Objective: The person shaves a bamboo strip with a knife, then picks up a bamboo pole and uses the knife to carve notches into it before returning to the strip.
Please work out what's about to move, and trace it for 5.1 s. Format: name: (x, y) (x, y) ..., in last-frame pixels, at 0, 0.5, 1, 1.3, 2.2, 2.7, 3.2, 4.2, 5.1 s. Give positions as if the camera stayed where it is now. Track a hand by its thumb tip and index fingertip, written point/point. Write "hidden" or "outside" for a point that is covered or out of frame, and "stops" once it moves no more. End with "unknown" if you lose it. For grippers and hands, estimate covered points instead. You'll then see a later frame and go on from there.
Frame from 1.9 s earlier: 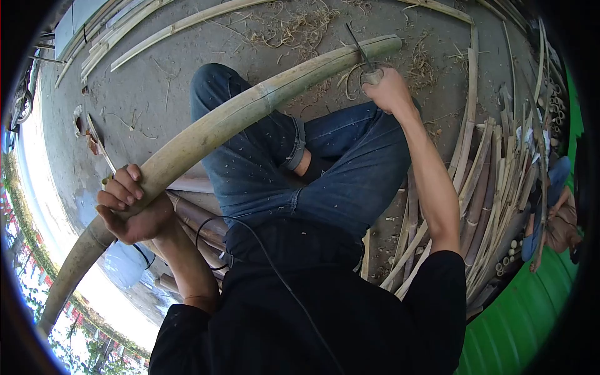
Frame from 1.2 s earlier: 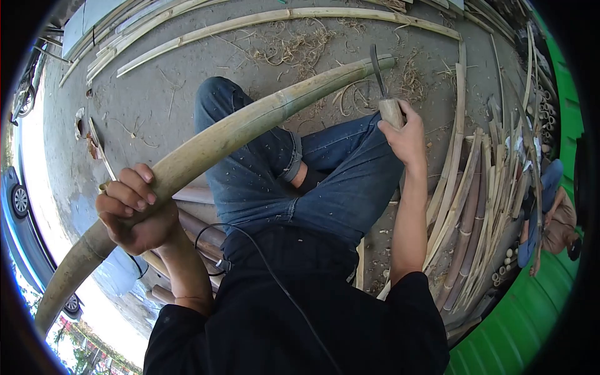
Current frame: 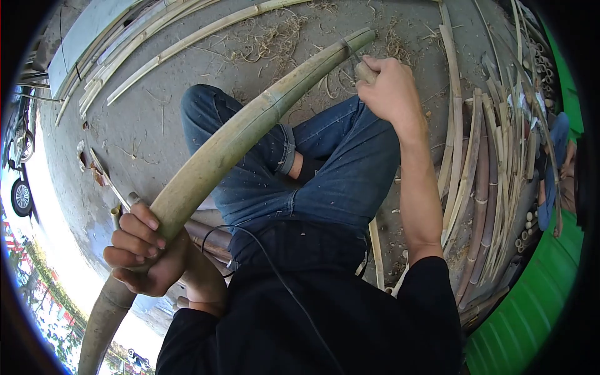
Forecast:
long greenish bamboo pole: (221, 154) (224, 157) (223, 155) (221, 156) (229, 158) (228, 168) (209, 157) (156, 173) (161, 177)
curved knife with wooden handle: (357, 59) (354, 56) (354, 60) (355, 60) (364, 60) (357, 59) (368, 61) (301, 77) (311, 73)
left hand: (117, 283)/(140, 269) (126, 284)/(147, 275) (122, 282)/(142, 271) (119, 278)/(139, 268) (140, 293)/(151, 276) (154, 287)/(155, 275) (128, 259)/(133, 250) (70, 297)/(79, 288) (80, 314)/(85, 303)
right hand: (366, 84)/(367, 62) (362, 78)/(364, 59) (364, 80)/(367, 60) (366, 81)/(367, 67) (382, 84)/(385, 75) (374, 78)/(377, 63) (371, 85)/(380, 67) (327, 99)/(332, 86) (338, 95)/(340, 83)

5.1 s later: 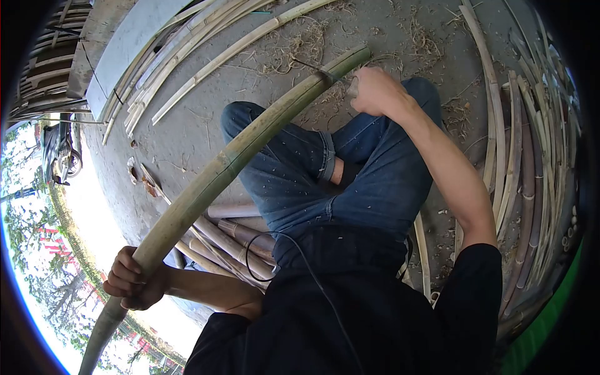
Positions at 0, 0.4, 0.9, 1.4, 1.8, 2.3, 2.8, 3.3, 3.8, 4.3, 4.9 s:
long greenish bamboo pole: (201, 191) (204, 192) (199, 186) (196, 185) (195, 180) (189, 183) (186, 185) (191, 183) stops
curved knife with wooden handle: (336, 80) (343, 69) (328, 94) (334, 96) (352, 82) (341, 94) (331, 109) (331, 105) (337, 96) (362, 82) (337, 92)
left hand: (121, 303)/(129, 294) (128, 308)/(133, 299) (109, 268)/(124, 272) (106, 277)/(121, 279) (102, 280)/(118, 281) (106, 267)/(118, 268) (105, 267)/(117, 268) (110, 262)/(122, 262) stops
right hand: (365, 99)/(366, 86) (364, 94)/(364, 83) (339, 116)/(346, 106) (351, 119)/(356, 105) (360, 114)/(365, 103) (349, 121)/(356, 111) (345, 128)/(351, 117) (344, 129)/(351, 120) (344, 125)/(350, 115) (356, 110)/(364, 104) (348, 115)/(354, 101)

